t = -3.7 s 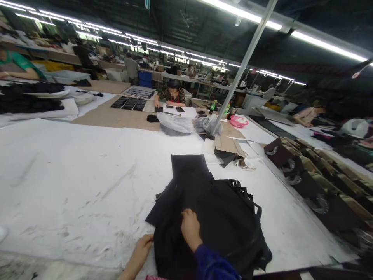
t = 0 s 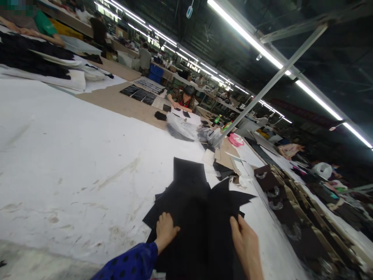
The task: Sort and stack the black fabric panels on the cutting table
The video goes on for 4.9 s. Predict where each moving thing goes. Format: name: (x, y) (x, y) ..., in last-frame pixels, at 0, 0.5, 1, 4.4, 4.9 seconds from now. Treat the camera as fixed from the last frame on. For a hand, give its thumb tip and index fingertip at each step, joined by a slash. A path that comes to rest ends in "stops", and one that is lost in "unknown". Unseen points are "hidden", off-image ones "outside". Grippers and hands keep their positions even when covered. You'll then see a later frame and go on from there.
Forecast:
bunch of black fabric panels: (224, 226) (209, 226) (207, 222) (207, 229) (203, 229)
left hand: (178, 225)/(175, 215) (200, 223)/(203, 218) (164, 204)/(164, 196) (207, 222)/(201, 202) (195, 223)/(196, 202)
right hand: (232, 217)/(229, 221) (196, 211)/(193, 212) (213, 216)/(211, 213) (218, 199)/(205, 198) (194, 210)/(193, 203)

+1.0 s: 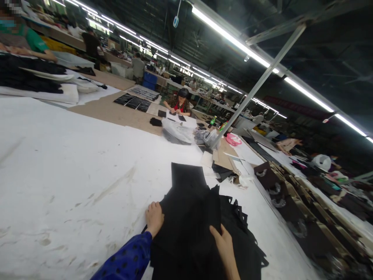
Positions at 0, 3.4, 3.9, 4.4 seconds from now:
bunch of black fabric panels: (207, 229) (207, 237) (202, 238) (198, 240)
left hand: (162, 213)/(162, 205) (206, 230)/(199, 208) (193, 232)/(194, 209) (155, 207)/(154, 205)
right hand: (212, 223)/(211, 220) (216, 204)/(204, 204) (192, 219)/(191, 211) (208, 212)/(204, 212)

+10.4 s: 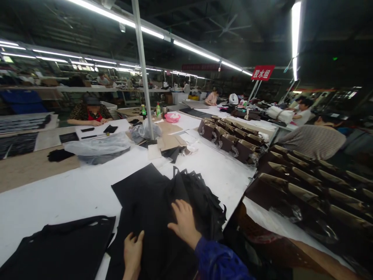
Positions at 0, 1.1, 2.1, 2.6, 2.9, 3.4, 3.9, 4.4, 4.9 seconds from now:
bunch of black fabric panels: (153, 229) (152, 227) (175, 222) (159, 215) (150, 223) (146, 224) (152, 220) (157, 216) (152, 217)
left hand: (144, 232)/(136, 228) (187, 202)/(179, 200) (164, 208)/(164, 213) (171, 231)/(168, 226) (149, 223)/(147, 228) (139, 226)/(138, 229) unknown
right hand: (168, 230)/(171, 207) (186, 216)/(183, 216) (202, 197)/(203, 193) (158, 208)/(156, 212) (174, 230)/(182, 205) (191, 210)/(186, 211) (187, 211)/(186, 203) (165, 236)/(162, 233) (195, 204)/(195, 198)

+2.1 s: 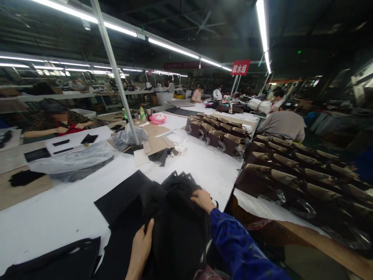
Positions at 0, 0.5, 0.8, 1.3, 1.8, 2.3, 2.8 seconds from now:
bunch of black fabric panels: (166, 229) (146, 228) (137, 237) (133, 239) (139, 233) (145, 228) (140, 230)
left hand: (152, 218)/(153, 222) (161, 241)/(158, 235) (135, 238)/(136, 243) (124, 244)/(125, 246) unknown
right hand: (193, 197)/(194, 193) (142, 220)/(141, 225) (166, 239)/(173, 210) (182, 213)/(178, 214) (177, 216)/(176, 208) (155, 248)/(151, 246) (187, 205)/(187, 199)

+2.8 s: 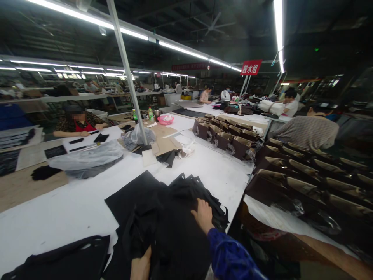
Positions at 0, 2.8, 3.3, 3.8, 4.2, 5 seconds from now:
bunch of black fabric panels: (149, 233) hidden (63, 252) stops
black fabric panel with square flap: (133, 196) (133, 196) (137, 217) (149, 259) (166, 233) (167, 215)
right hand: (195, 210)/(195, 204) (201, 214)/(200, 209) (169, 204)/(171, 201) outside/(162, 271) (199, 192)/(198, 191) (187, 203)/(184, 199)

